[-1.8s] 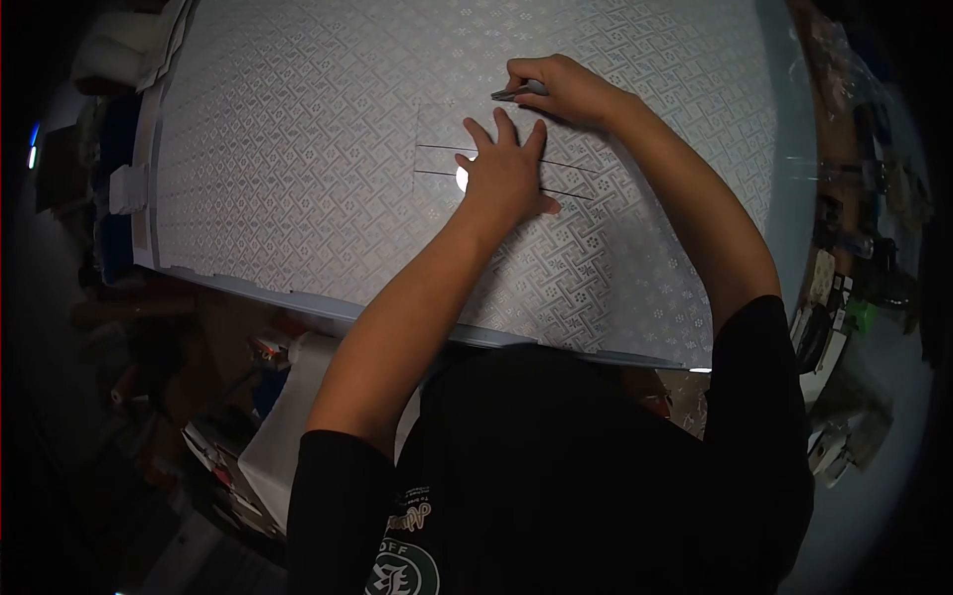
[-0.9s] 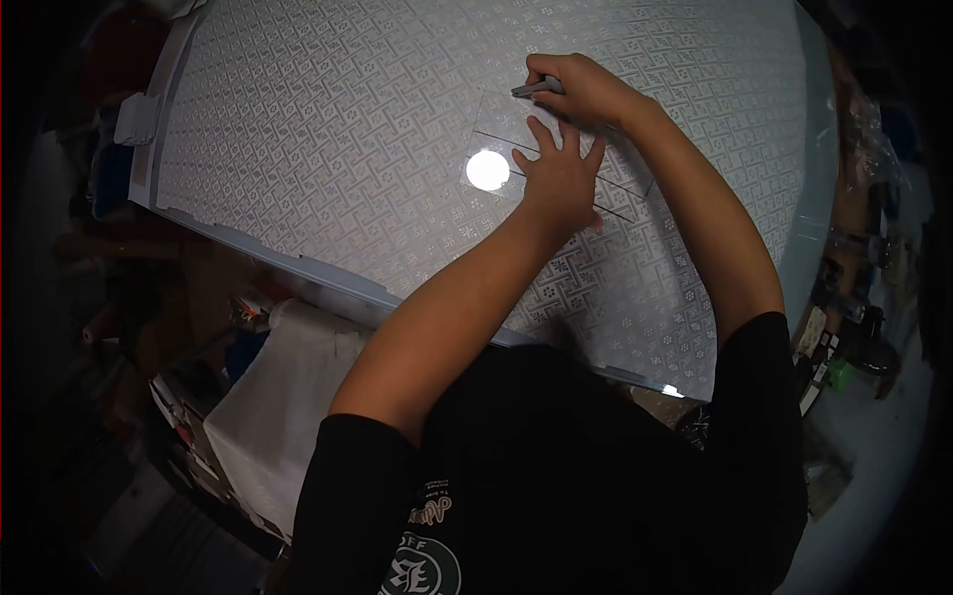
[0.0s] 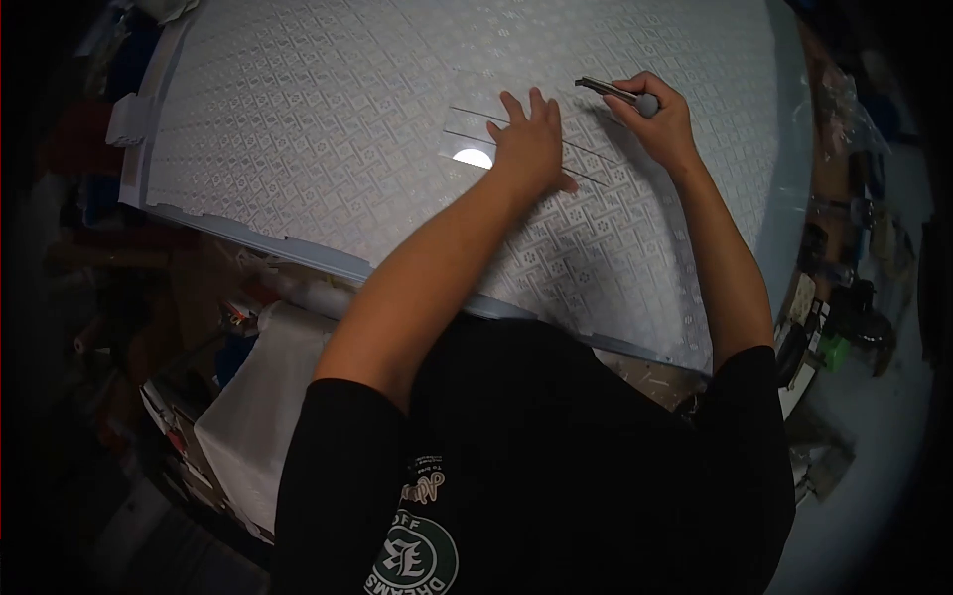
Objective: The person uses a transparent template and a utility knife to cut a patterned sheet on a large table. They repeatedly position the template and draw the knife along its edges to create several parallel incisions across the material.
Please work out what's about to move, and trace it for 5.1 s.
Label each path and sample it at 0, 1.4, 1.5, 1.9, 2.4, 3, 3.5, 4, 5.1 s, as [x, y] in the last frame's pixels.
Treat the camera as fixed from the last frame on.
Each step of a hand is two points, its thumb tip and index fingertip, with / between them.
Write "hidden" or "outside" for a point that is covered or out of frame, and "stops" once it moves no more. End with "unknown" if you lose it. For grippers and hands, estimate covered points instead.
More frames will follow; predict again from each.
gray utility knife: [618, 94] [613, 217] [591, 208] [553, 193] [511, 178] [463, 161] [454, 176] [432, 176] [455, 93]
left hand: [570, 191]/[549, 102] [568, 187]/[550, 101] [567, 186]/[549, 101] [529, 160]/[527, 99] [473, 127]/[516, 88] [476, 119]/[517, 87] [477, 140]/[532, 96] [479, 124]/[534, 102] [520, 113]/[572, 89]
right hand: [604, 103]/[609, 91] [603, 218]/[612, 215] [586, 211]/[593, 206] [550, 197]/[554, 189] [508, 181]/[508, 171] [460, 170]/[456, 155] [451, 179]/[451, 168] [432, 178]/[435, 170] [451, 96]/[459, 85]

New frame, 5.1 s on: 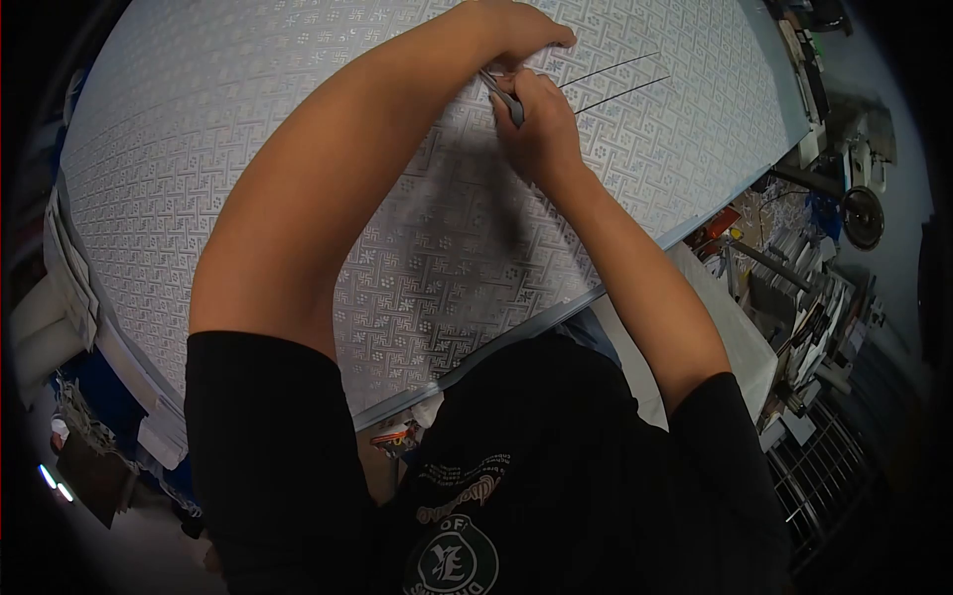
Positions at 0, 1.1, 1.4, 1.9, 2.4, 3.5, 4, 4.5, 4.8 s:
gray utility knife: [503, 97] [533, 57] [553, 79] [659, 109] [730, 106] [769, 127] stops
transparent template with two black lines: [587, 86] [587, 86] [587, 86] [632, 85] [711, 84] [729, 133] stops
left hand: [535, 66]/[552, 11] [562, 37]/[562, 2] [527, 26]/outside [503, 119]/[484, 77] [589, 150]/[543, 124] [721, 188]/[716, 160] stops
right hand: [497, 102]/[502, 85] [524, 64]/[535, 49] [540, 86]/[550, 68] [646, 117]/[652, 93] [720, 121]/[726, 95] [760, 151]/[765, 133] stops

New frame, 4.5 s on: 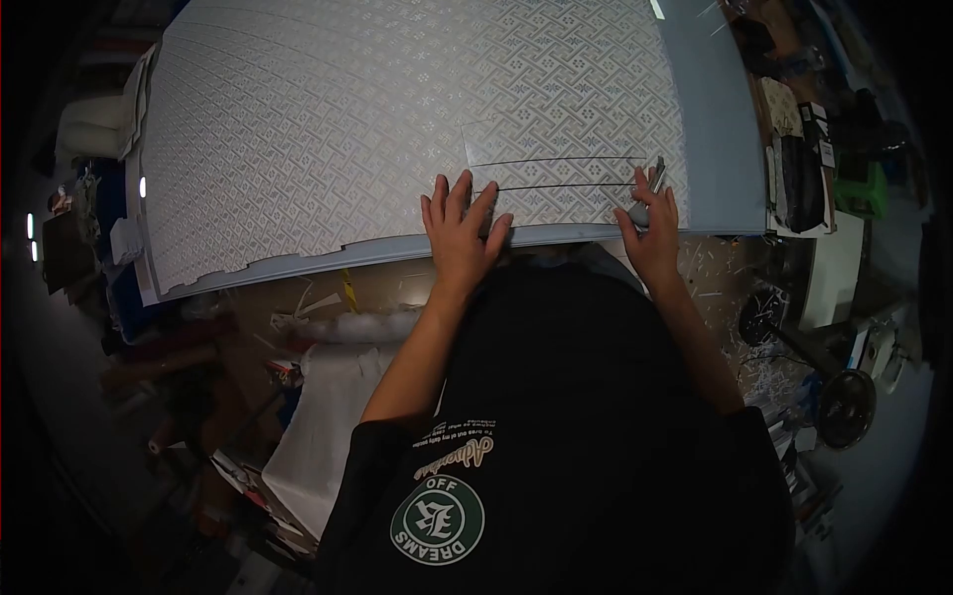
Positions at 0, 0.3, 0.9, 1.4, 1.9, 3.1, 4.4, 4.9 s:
gray utility knife: [649, 190] [650, 189] [652, 195] [655, 196] [654, 195] [655, 194] [678, 217] [672, 231]
right hand: [619, 211]/[633, 195] [618, 211]/[633, 194] [617, 213]/[634, 195] [619, 214]/[636, 187] [618, 214]/[636, 199] [618, 213]/[636, 198] [648, 217]/[666, 198] [667, 235]/[677, 225]

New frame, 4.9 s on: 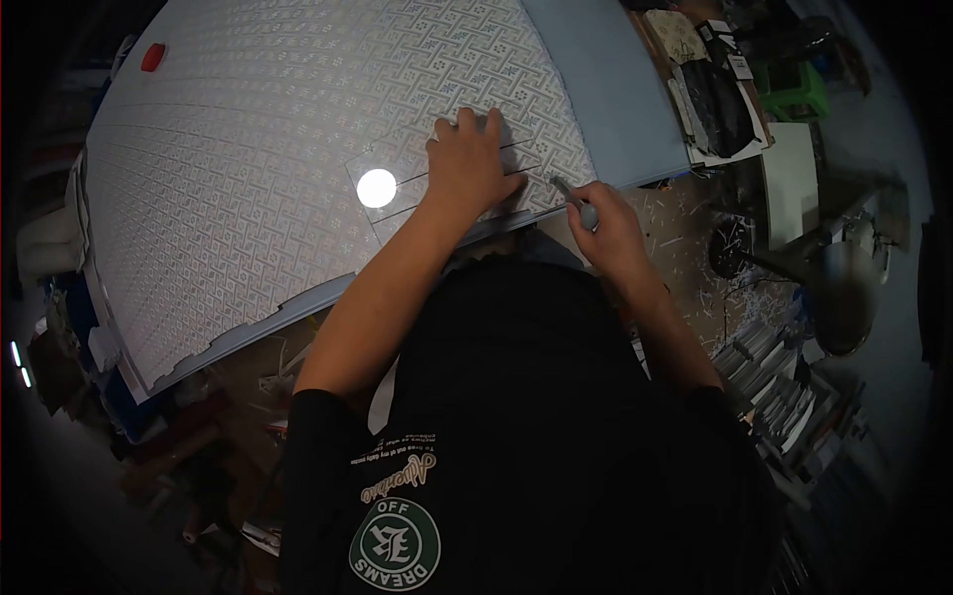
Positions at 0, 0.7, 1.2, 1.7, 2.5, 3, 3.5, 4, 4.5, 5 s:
gray utility knife: [575, 201] [569, 203] [569, 213] [540, 115] [548, 87] [518, 91] [518, 100] [508, 109] [509, 110] [499, 87]
left hand: [515, 179]/[489, 117] [519, 181]/[493, 109] [519, 180]/[493, 110] [516, 183]/[493, 111] [515, 183]/[491, 117] [514, 183]/[492, 114] [518, 184]/[491, 114] [518, 177]/[489, 112] [516, 178]/[469, 120] [518, 184]/[468, 122]
right hand: [570, 206]/[577, 193] [560, 205]/[571, 196] [559, 212]/[570, 205] [532, 119]/[542, 112] [546, 96]/[545, 84] [521, 100]/[517, 89] [509, 108]/[516, 96] [496, 111]/[510, 102] [498, 113]/[510, 101] [495, 96]/[491, 84]

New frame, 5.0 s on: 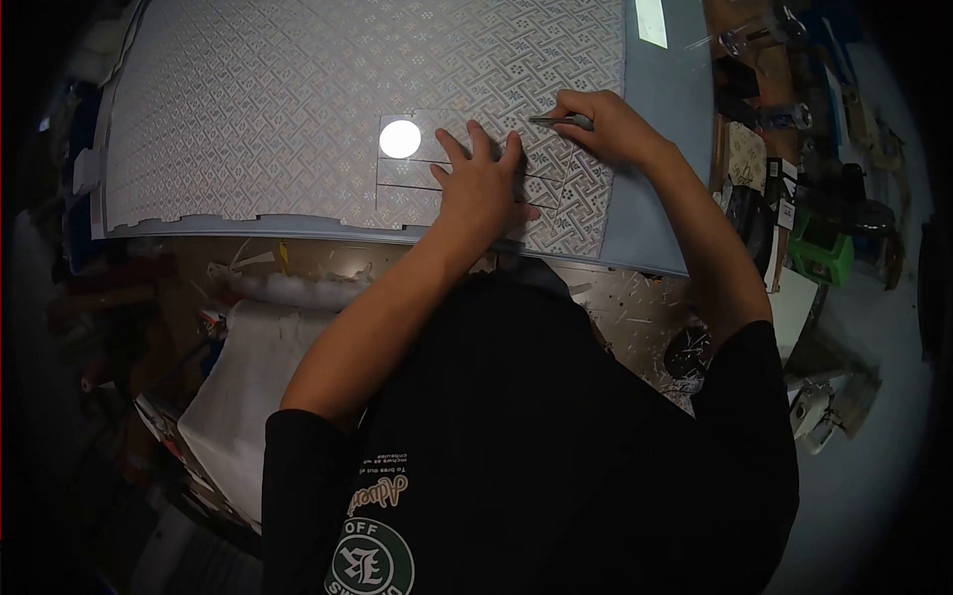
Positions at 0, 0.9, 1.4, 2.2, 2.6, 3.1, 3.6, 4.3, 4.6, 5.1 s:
gray utility knife: [561, 120] [432, 101] [405, 106] [565, 203] [575, 241] [573, 242] [533, 241] [455, 224] [420, 219] [398, 219]
left hand: [529, 215]/[515, 136] [530, 214]/[510, 138] [531, 213]/[511, 139] [513, 200]/[480, 131] [514, 201]/[470, 130] [515, 199]/[458, 124] [514, 199]/[459, 120] [415, 185]/[425, 115] [403, 178]/[433, 117] [411, 166]/[436, 115]
right hand: [553, 127]/[556, 114] [431, 111]/[430, 96] [403, 116]/[404, 102] [564, 204]/[563, 187] [573, 249]/[573, 238] [573, 247]/[574, 235] [527, 243]/[525, 235] [459, 228]/[454, 219] [422, 223]/[417, 215] [395, 225]/[396, 215]

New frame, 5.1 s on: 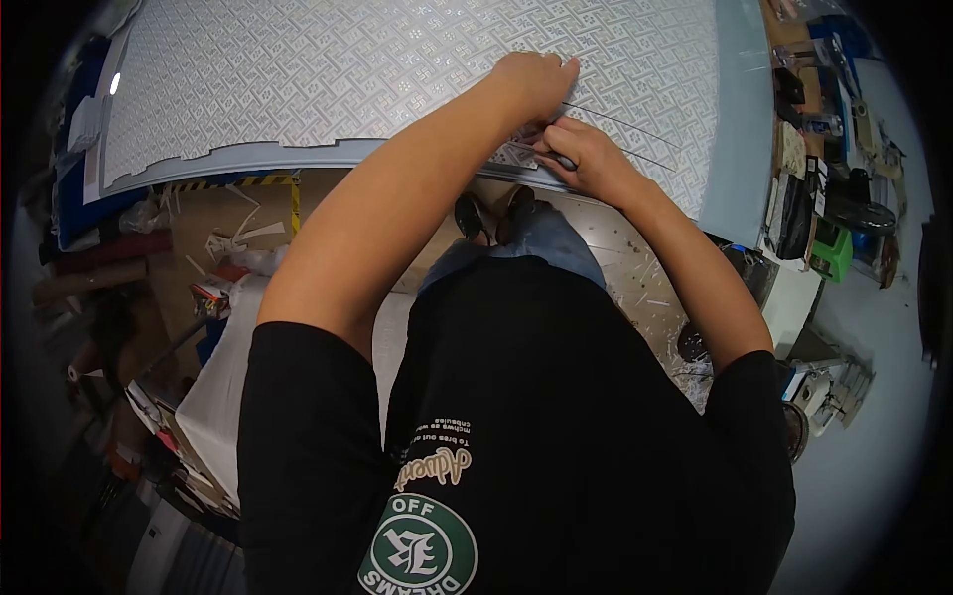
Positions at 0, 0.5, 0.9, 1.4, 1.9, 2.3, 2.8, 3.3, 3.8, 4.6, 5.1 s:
gray utility knife: [546, 155] [541, 161] [526, 167] [517, 162] [518, 121] [524, 77] [528, 73] [563, 71] [568, 61] [601, 131] [653, 112]
transparent template with two black lines: [582, 119] [582, 119] [582, 119] [582, 119] [582, 119] [582, 119] [582, 119] [582, 119] [582, 119] [582, 119] [619, 103]
left hand: [541, 109]/[571, 65] [542, 127]/[592, 74] [534, 129]/[588, 80] [539, 126]/[597, 75] [543, 106]/[604, 75] [543, 71]/[607, 81] [541, 70]/[607, 81] [580, 69]/[592, 71] [572, 65]/[578, 64] [539, 29]/[561, 23] [456, 28]/outside
right hand: [539, 161]/[546, 150] [535, 165]/[542, 159] [518, 171]/[527, 159] [510, 168]/[523, 159] [514, 128]/[525, 122] [517, 86]/[529, 80] [520, 74]/[535, 67] [555, 69]/[571, 67] [558, 63]/[579, 54] [589, 125]/[605, 114] [625, 124]/[649, 97]

